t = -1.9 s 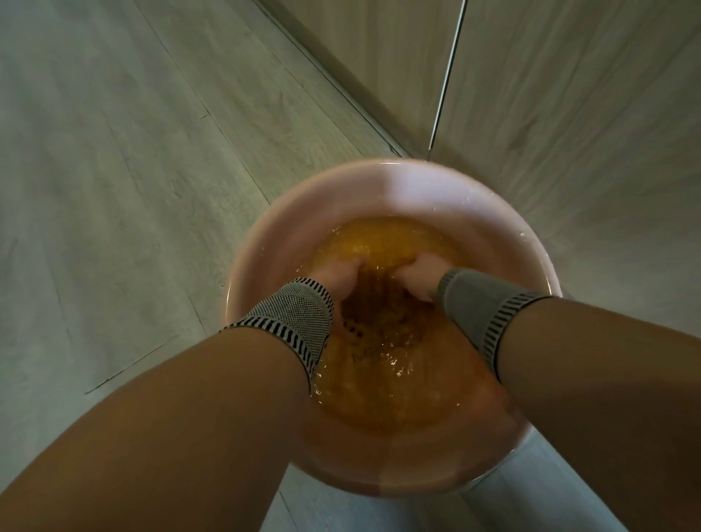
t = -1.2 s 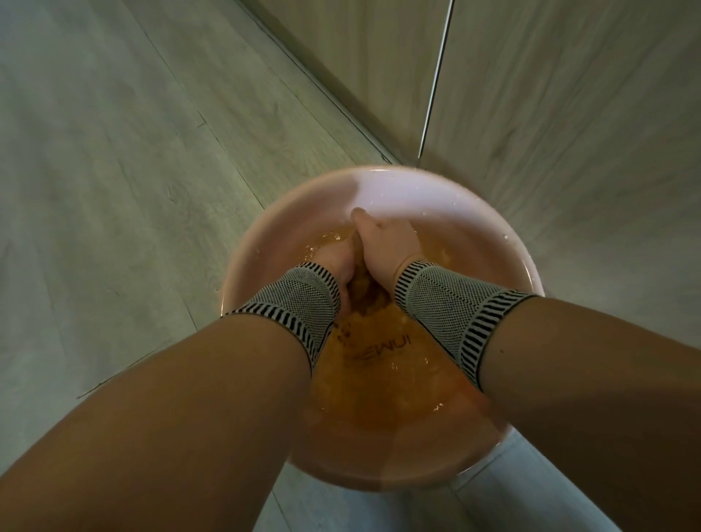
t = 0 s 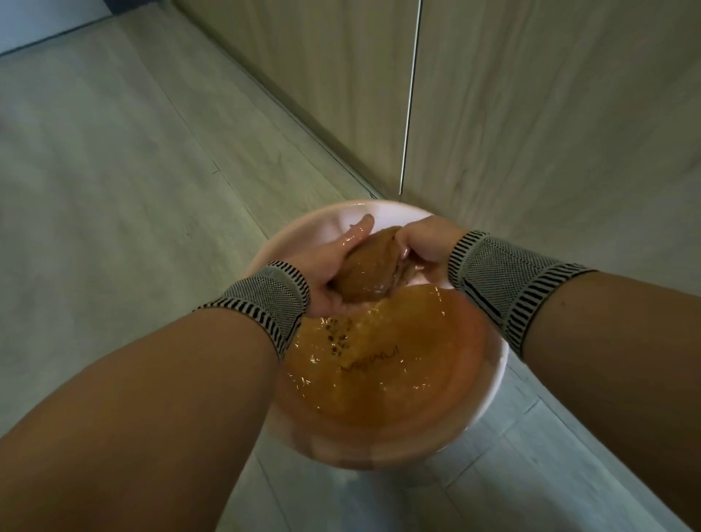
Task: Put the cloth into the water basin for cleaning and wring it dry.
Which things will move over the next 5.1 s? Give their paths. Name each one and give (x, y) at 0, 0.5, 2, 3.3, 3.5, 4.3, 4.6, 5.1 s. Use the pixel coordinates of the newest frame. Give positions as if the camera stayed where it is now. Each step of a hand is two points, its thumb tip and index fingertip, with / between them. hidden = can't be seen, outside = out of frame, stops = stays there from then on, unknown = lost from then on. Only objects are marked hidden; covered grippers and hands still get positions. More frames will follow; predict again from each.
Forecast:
tan cleaning cloth: (370, 267) (372, 293) (399, 281) (397, 282) (394, 283) (389, 274) (373, 257) (360, 196)
left hand: (380, 225)/(381, 263) (396, 312)/(403, 286) (396, 281)/(393, 283) (394, 301)/(389, 302) (389, 280)/(384, 285) (389, 264)/(387, 243) (369, 262)/(356, 238) (354, 185)/(347, 187)
right hand: (402, 260)/(392, 252) (363, 225)/(359, 256) (402, 276)/(400, 272) (402, 281)/(392, 274) (398, 279)/(397, 283) (388, 307)/(396, 296) (371, 282)/(372, 263) (392, 180)/(375, 186)

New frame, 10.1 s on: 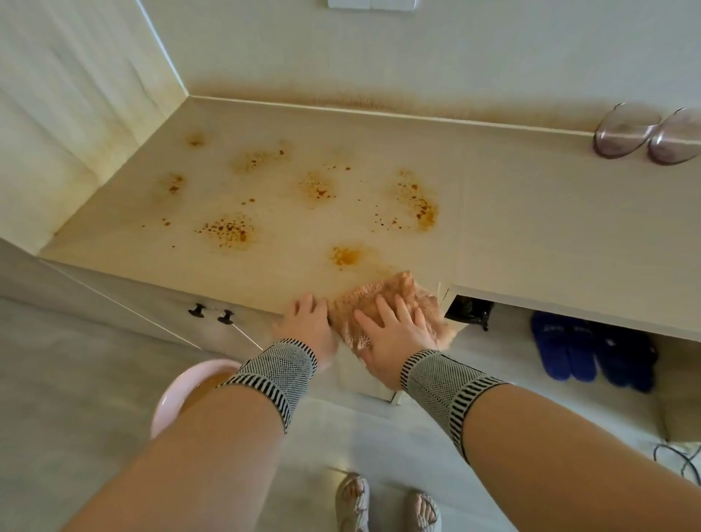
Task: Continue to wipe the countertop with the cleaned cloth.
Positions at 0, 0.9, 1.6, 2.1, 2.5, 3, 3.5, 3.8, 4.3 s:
tan cleaning cloth: (386, 316) (395, 311) (407, 309) (416, 300) (419, 283) (474, 263) (478, 256) (450, 261) (452, 257)
left hand: (330, 330)/(323, 303) (323, 325)/(324, 293) (317, 323)/(327, 292) (320, 313)/(323, 294) (367, 292)/(359, 262) (408, 276)/(397, 247) (406, 278)/(393, 250) (401, 280)/(392, 256) (404, 264)/(393, 256)
right hand: (357, 341)/(356, 304) (373, 349)/(371, 305) (399, 322)/(395, 288) (400, 327)/(395, 288) (411, 307)/(404, 275) (461, 280)/(458, 248) (463, 289)/(464, 239) (434, 297)/(426, 239) (430, 265)/(428, 228)

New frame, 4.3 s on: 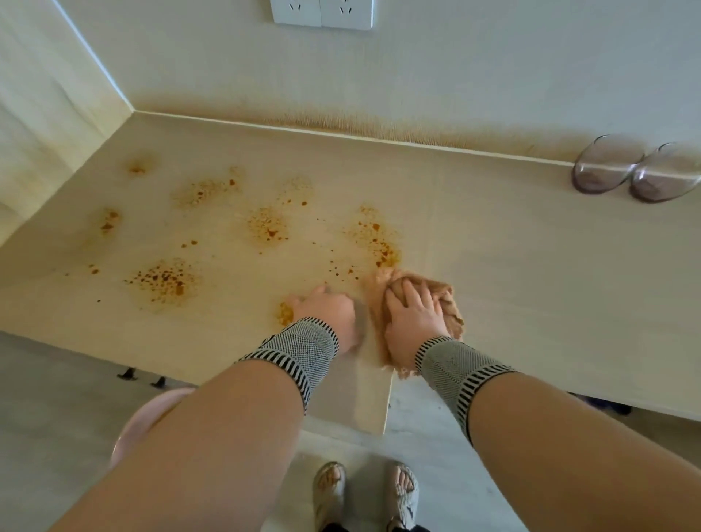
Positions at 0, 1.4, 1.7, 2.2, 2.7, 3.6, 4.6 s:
tan cleaning cloth: (413, 315) (407, 317) (346, 334) (322, 333) (300, 343) (312, 345) (351, 345)
left hand: (357, 327)/(349, 311) (302, 346)/(279, 285) (293, 355)/(275, 292) (294, 353)/(275, 294) (245, 340)/(253, 300) (225, 379)/(227, 325) (223, 367)/(220, 331)
right hand: (389, 324)/(388, 279) (385, 317)/(396, 278) (328, 331)/(325, 295) (315, 348)/(300, 305) (285, 353)/(276, 312) (292, 378)/(290, 314) (331, 352)/(342, 313)

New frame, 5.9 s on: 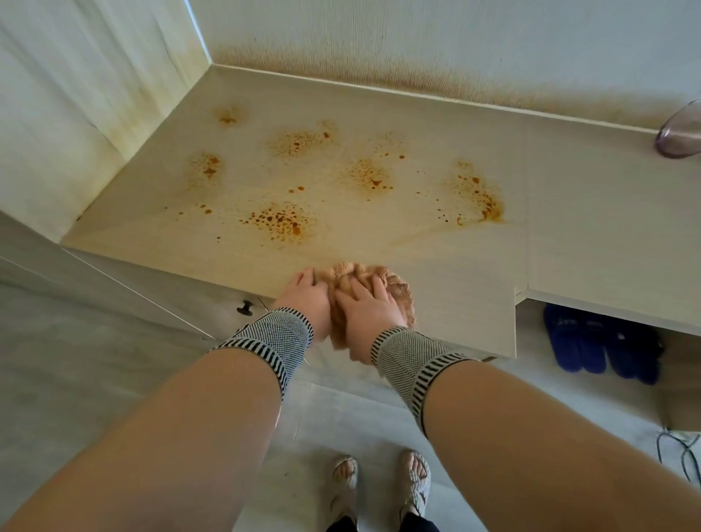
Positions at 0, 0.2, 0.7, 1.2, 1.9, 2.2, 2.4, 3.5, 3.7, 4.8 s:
tan cleaning cloth: (367, 305) (428, 305) (409, 321) (419, 312) (467, 298) (380, 308) (463, 307) (366, 305) (305, 292) (309, 287)
left hand: (317, 310)/(321, 277) (312, 310)/(322, 264) (332, 308)/(328, 268) (371, 308)/(366, 270) (375, 306)/(373, 270) (349, 303)/(343, 266) (362, 298)/(360, 264) (276, 307)/(262, 275) (272, 309)/(264, 273) (297, 275)/(300, 263)
right hand: (349, 344)/(337, 280) (407, 324)/(411, 279) (409, 321)/(401, 293) (417, 340)/(414, 292) (455, 295)/(472, 268) (369, 310)/(367, 279) (464, 301)/(474, 286) (359, 322)/(356, 280) (293, 317)/(284, 267) (320, 285)/(316, 272)

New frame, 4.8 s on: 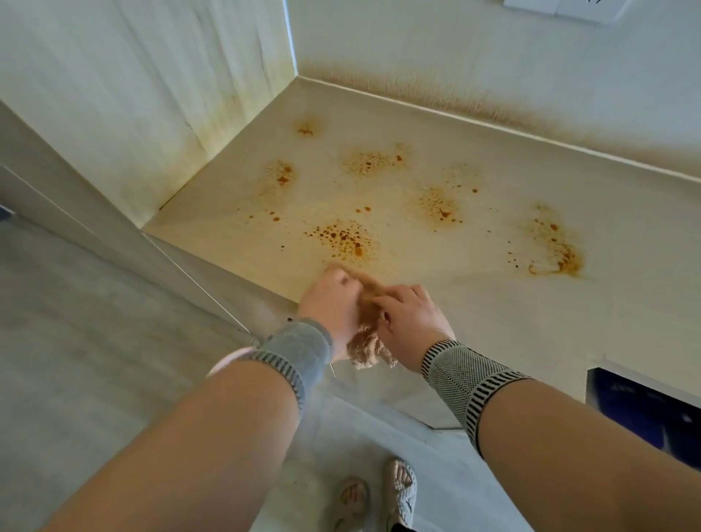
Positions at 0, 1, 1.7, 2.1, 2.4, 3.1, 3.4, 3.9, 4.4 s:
tan cleaning cloth: (365, 313) (355, 307) (341, 301) (321, 291) (282, 281) (280, 276) (266, 270) (248, 262) (240, 257)
left hand: (355, 298)/(359, 286) (372, 354)/(380, 298) (372, 315)/(366, 281) (352, 304)/(351, 275) (302, 294)/(299, 265) (300, 292)/(303, 258) (283, 284)/(287, 255) (266, 274)/(269, 248) (263, 276)/(267, 241)
right hand: (377, 313)/(373, 298) (432, 313)/(421, 300) (396, 312)/(381, 280) (376, 297)/(362, 266) (368, 293)/(355, 266) (360, 305)/(350, 278) (343, 289)/(340, 270) (298, 270)/(303, 244) (261, 274)/(267, 241)

